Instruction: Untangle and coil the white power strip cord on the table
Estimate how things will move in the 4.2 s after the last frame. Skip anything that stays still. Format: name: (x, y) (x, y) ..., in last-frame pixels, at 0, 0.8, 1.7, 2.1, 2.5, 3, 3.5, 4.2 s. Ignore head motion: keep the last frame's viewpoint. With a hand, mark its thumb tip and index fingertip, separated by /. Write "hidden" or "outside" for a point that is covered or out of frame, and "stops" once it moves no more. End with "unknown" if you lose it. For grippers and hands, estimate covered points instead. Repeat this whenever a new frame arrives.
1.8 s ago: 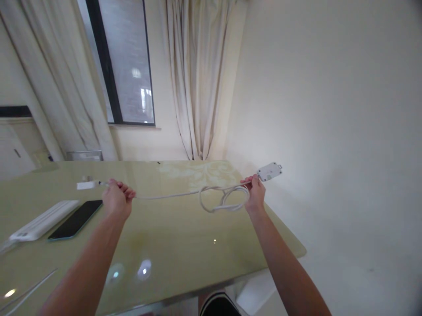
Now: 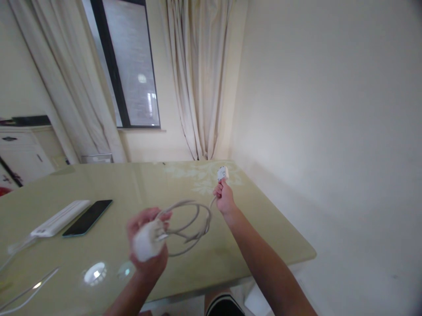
white power strip with cord and plug: (194, 224) (191, 207) (182, 208) (181, 216) (185, 211) (183, 215) (184, 202) (187, 204)
right hand: (223, 172)/(221, 182) (214, 195)/(216, 198) (183, 210)/(190, 215) (186, 234)/(186, 225) (189, 218)/(185, 213) (187, 228)/(182, 232) (215, 201)/(214, 202) (208, 193)/(211, 194)

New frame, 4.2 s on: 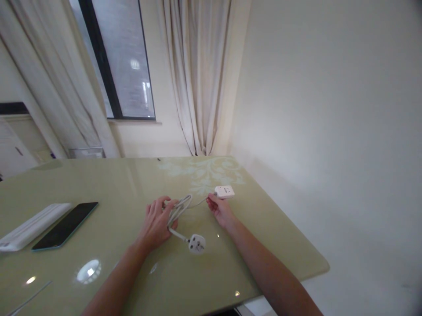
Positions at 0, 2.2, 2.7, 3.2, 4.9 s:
white power strip with cord and plug: (183, 206) (153, 185) (151, 184) (149, 182) (174, 191)
left hand: (174, 218)/(177, 205) (158, 198)/(161, 188) (153, 195)/(160, 187) (149, 195)/(156, 186) unknown

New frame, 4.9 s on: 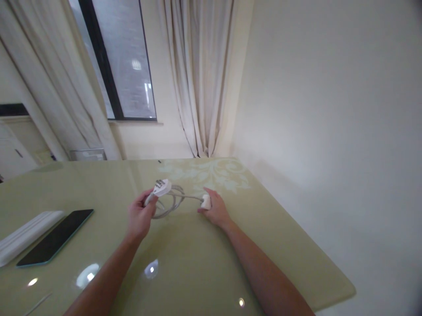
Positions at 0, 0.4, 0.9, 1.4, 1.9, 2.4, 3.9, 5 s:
white power strip with cord and plug: (175, 196) (171, 191) (174, 195) (182, 205) (188, 207) (192, 211) (204, 202) (185, 199)
right hand: (198, 210)/(204, 188) (197, 203)/(209, 192) (185, 222)/(193, 199) (182, 227)/(183, 207) (187, 214)/(194, 201) (189, 214)/(192, 199) (213, 189)/(212, 188) (200, 199)/(206, 190)

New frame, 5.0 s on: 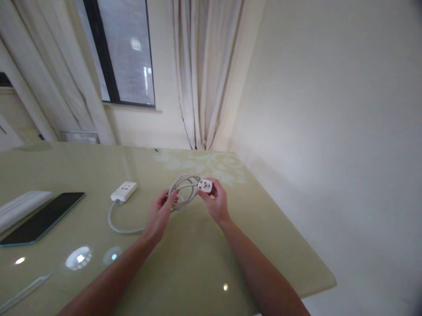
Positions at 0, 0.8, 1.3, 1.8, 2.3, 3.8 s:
white power strip with cord and plug: (181, 189) (188, 194) (190, 192) (202, 192) (204, 191) (202, 188)
left hand: (177, 191)/(179, 191) (183, 203)/(188, 191) (161, 186)/(160, 185) (189, 219)/(181, 228) (178, 208)/(175, 199) (163, 191)/(165, 193)
right hand: (197, 189)/(203, 181) (187, 196)/(188, 203) (219, 178)/(208, 181) (222, 178)/(221, 176) (223, 178)/(221, 182) (218, 181)/(207, 188)

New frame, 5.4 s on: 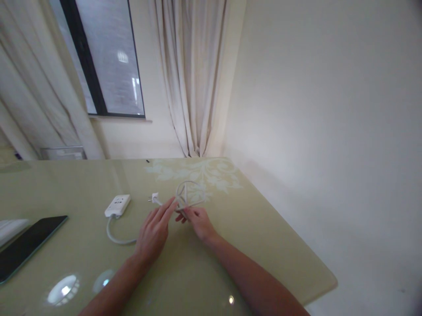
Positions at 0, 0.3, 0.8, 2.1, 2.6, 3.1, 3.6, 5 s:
white power strip with cord and plug: (183, 198) (183, 199) (180, 205) (177, 207) (178, 207) (182, 208) (178, 201) (186, 215)
left hand: (165, 218)/(179, 201) (171, 216)/(182, 204) (160, 205)/(146, 201) (140, 193)/(140, 196) (128, 195)/(150, 195) (151, 201)/(166, 203) (164, 206)/(158, 198) (194, 239)/(202, 238)
right hand: (184, 206)/(180, 219) (192, 200)/(183, 205) (176, 218)/(178, 216) (173, 221)/(180, 223) (182, 210)/(179, 215) (189, 205)/(183, 209) (201, 196)/(200, 197) (239, 183)/(233, 185)

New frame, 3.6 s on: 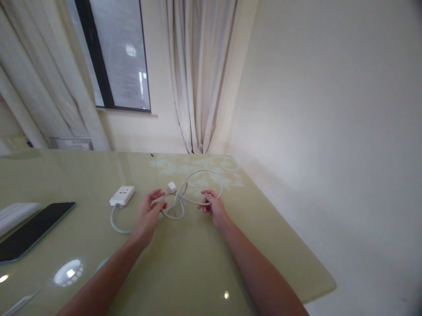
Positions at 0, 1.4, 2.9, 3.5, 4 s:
white power strip with cord and plug: (181, 195) (188, 209) (185, 212) (183, 205) (168, 197)
left hand: (167, 200)/(161, 191) (195, 233)/(202, 232) (174, 205)/(175, 211) (174, 206)/(175, 197) (155, 196)/(156, 191)
right hand: (203, 192)/(202, 193) (242, 181)/(236, 183) (237, 182)/(229, 182) (232, 183)/(226, 183) unknown

